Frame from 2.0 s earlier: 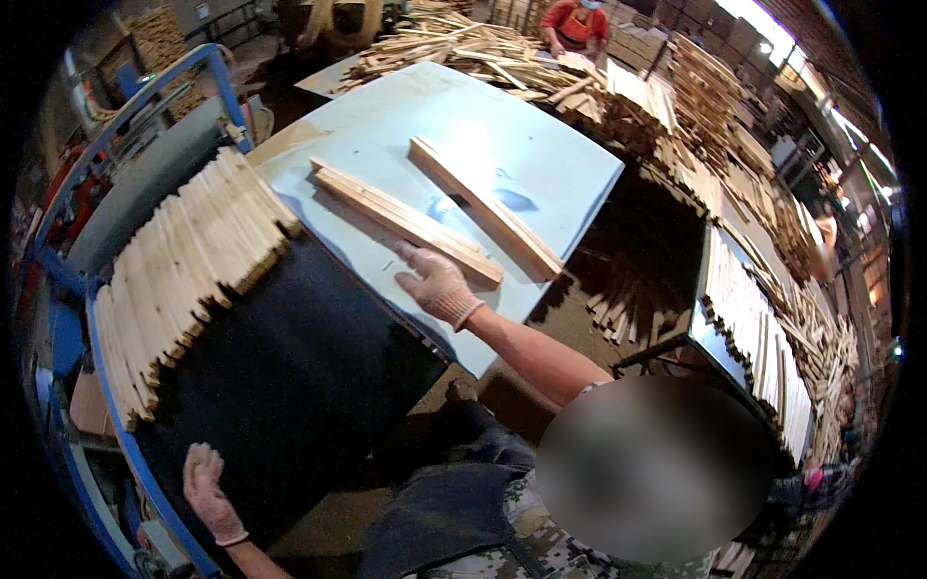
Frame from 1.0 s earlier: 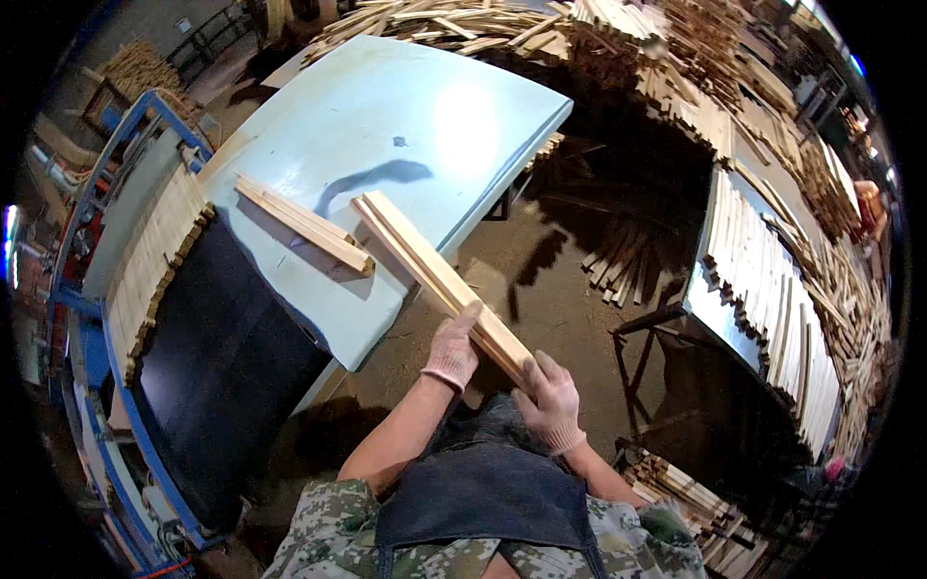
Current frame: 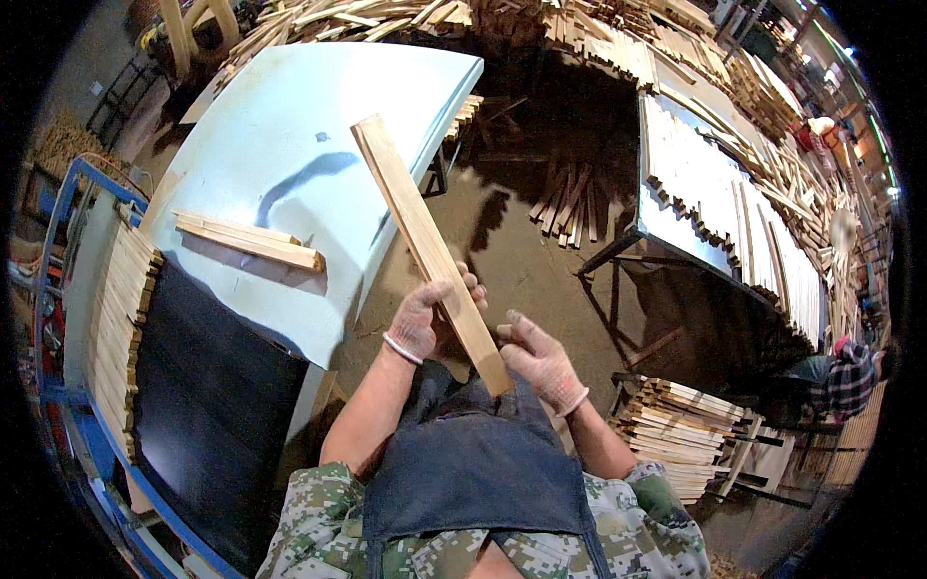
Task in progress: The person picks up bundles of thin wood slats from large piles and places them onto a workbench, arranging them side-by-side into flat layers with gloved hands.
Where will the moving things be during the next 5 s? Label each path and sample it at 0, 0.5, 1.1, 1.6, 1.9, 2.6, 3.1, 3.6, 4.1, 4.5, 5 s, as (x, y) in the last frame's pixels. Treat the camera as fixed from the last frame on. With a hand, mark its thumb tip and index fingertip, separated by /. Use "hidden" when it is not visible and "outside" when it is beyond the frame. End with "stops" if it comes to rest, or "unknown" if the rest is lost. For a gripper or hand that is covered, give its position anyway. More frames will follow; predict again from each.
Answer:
pair of wood slats: (430, 253) (472, 271) (556, 333) (607, 356) (606, 350) (587, 349) (584, 358) (581, 350) (589, 362) (653, 356) (700, 439)
left hand: (448, 284)/(463, 268) (487, 344)/(503, 329) (562, 361)/(560, 359) (602, 357)/(595, 352) (603, 351)/(598, 352) (582, 355)/(583, 356) (587, 364)/(584, 364) (590, 364)/(582, 360) (599, 372)/(584, 370) (631, 422)/(633, 374) (529, 366)/(523, 369)
right hand: (505, 350)/(512, 316) (482, 394)/(519, 358) (567, 408)/(560, 387) (618, 402)/(599, 400) (615, 401)/(599, 396) (590, 407)/(578, 396) (590, 419)/(571, 407) (583, 414)/(572, 395) (550, 421)/(572, 384) (587, 422)/(599, 415) (676, 435)/(668, 435)

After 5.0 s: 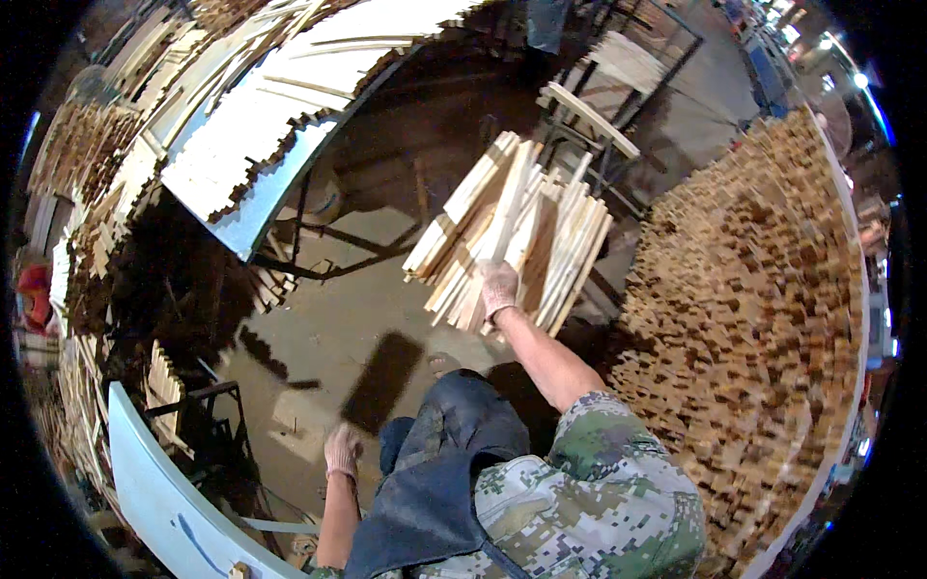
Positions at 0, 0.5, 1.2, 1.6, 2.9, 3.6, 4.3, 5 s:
pair of wood slats: (504, 224) (474, 220) (497, 235) (480, 214) hidden hidden hidden hidden
small bundle of wood slats: (239, 572) (239, 572) (239, 572) (239, 572) outside outside outside hidden
left hand: (347, 428)/(350, 433) (381, 504)/(387, 509) (403, 494)/(405, 492) (354, 510)/(358, 505) (229, 571)/outside outside outside outside
right hand: (486, 259)/(484, 266) (454, 238)/(467, 250) (476, 234)/(489, 242) (475, 228)/(478, 242) (353, 379)/(348, 378) (305, 429)/(308, 424) (387, 473)/(382, 469) (424, 441)/(424, 434)

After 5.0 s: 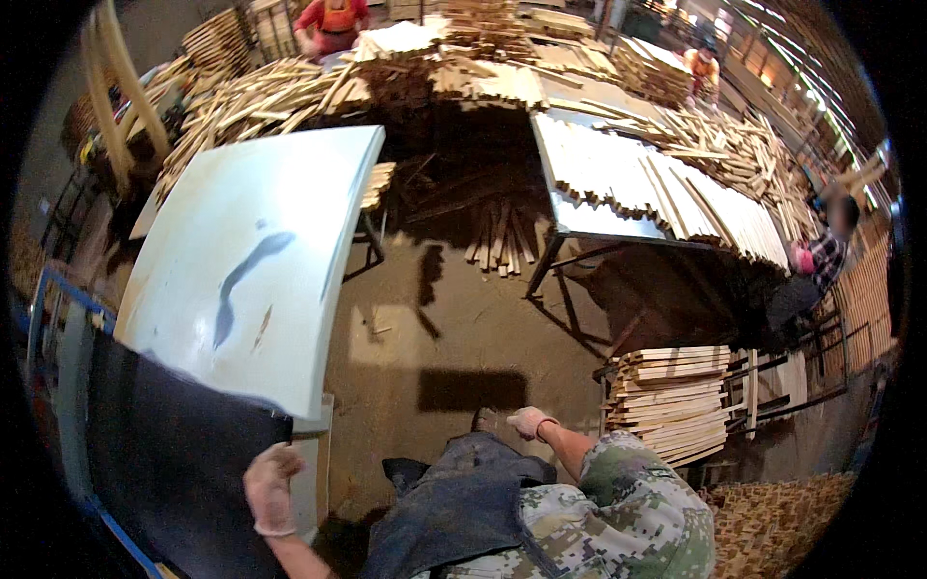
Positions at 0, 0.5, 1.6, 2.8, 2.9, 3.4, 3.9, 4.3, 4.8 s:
flat layer of wood slats: (597, 166) (597, 166) (597, 166) (592, 156) (593, 157) (595, 167) (584, 199) (583, 189) (584, 176)
left hand: (270, 460)/(283, 447) (405, 428)/(404, 432) (466, 293)/(466, 296) (531, 163)/(530, 175) (530, 164)/(530, 177) (526, 166)/(527, 178) (506, 208)/(504, 213) (529, 198)/(525, 204) (537, 184)/(532, 190)
right hand: (512, 429)/(516, 425) (563, 428)/(564, 425) (585, 309)/(586, 312) (634, 221)/(637, 230) (633, 209)/(637, 214) (621, 193)/(629, 197) (622, 249)/(619, 259) (616, 248)/(613, 254) (620, 244)/(615, 250)

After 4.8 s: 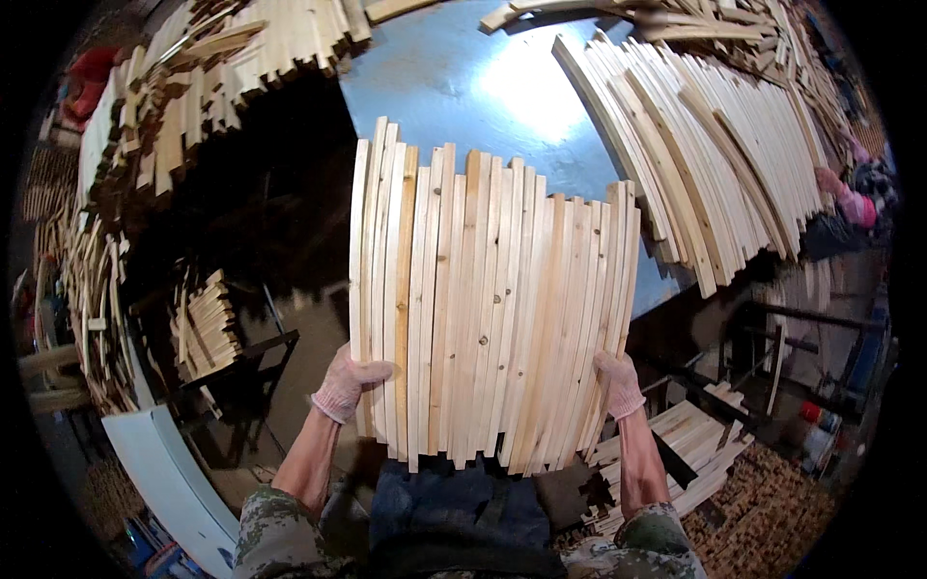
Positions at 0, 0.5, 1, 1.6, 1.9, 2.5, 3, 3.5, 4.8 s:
flat layer of wood slats: (490, 307) (423, 356) (456, 537) outside outside outside outside outside (799, 533)
left hand: (391, 365)/(391, 349) (370, 446)/(352, 409) (475, 552)/(464, 537) outside/(541, 564) outside outside/(546, 573) outside outside (664, 466)/(641, 516)
right hand: (598, 350)/(589, 343) (607, 327)/(591, 298) (582, 324)/(566, 310) (555, 406)/(564, 390) (537, 402)/(546, 391) (533, 400)/(496, 395) (560, 405)/(532, 409) (555, 424)/(513, 390) (581, 409)/(519, 417)

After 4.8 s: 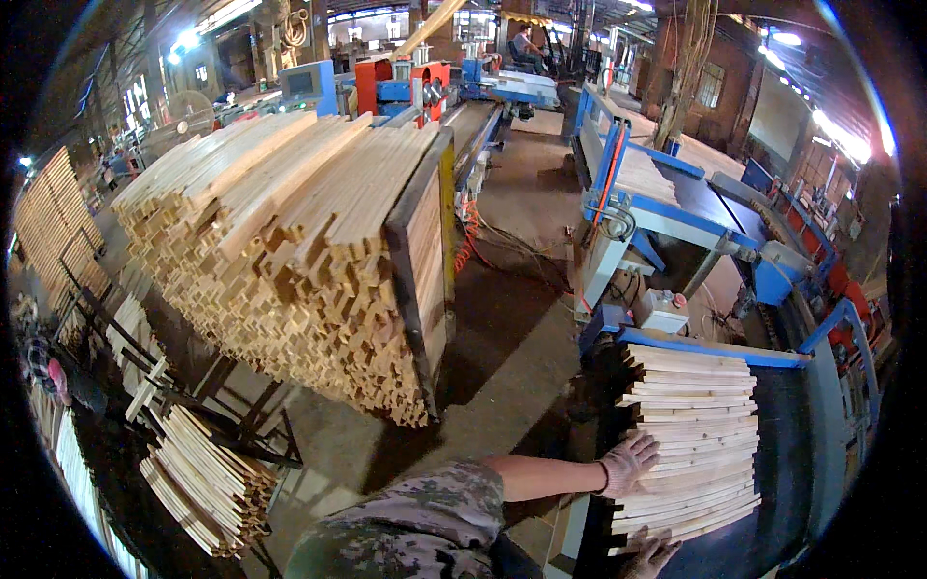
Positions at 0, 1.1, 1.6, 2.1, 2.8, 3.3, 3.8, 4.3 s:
flat layer of wood slats: (690, 449) (652, 521) (652, 521) (652, 521) (652, 521) hidden hidden hidden
left hand: (639, 488)/(653, 450) (357, 500)/(352, 497) (343, 513)/(336, 508) (358, 510)/(350, 501) outside unknown
right hand: (657, 540)/(672, 540) (443, 549)/(444, 549) outside outside outside outside unknown

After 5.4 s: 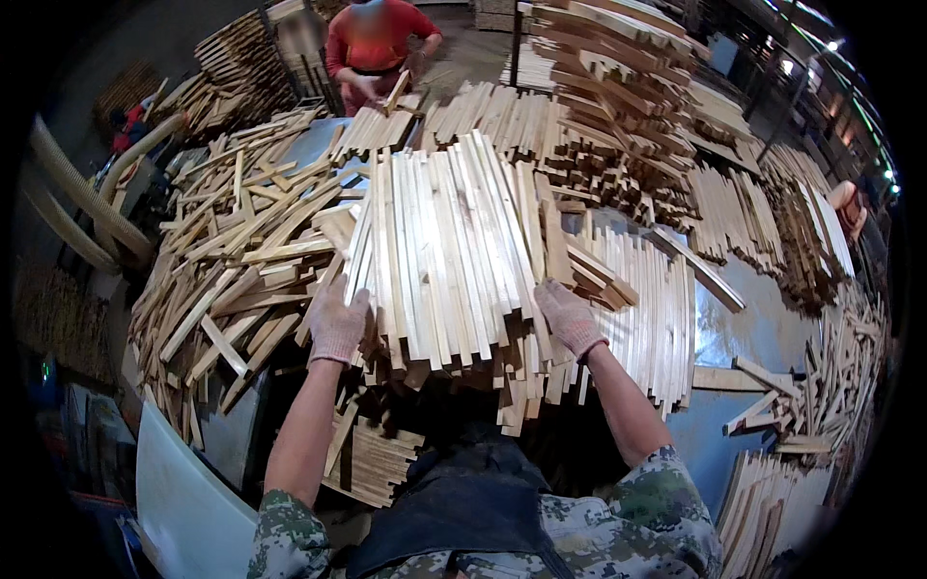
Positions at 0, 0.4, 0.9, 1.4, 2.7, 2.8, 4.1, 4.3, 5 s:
thick bundle of wood slats: (442, 253) (437, 258) (441, 266) (446, 303) (475, 360) (477, 360) (314, 556) outside outside
left hand: (360, 297)/(340, 284) (356, 307)/(355, 294) (355, 294)/(349, 278) (358, 343)/(346, 319) (398, 391)/(402, 382) (400, 390)/(403, 380) outside outside outside
right hand: (534, 295)/(546, 280) (533, 293)/(534, 287) (524, 289)/(524, 287) (529, 339)/(531, 329) (556, 381)/(548, 374) (557, 378)/(546, 372) (329, 466)/(325, 477) (302, 540)/(312, 547) outside

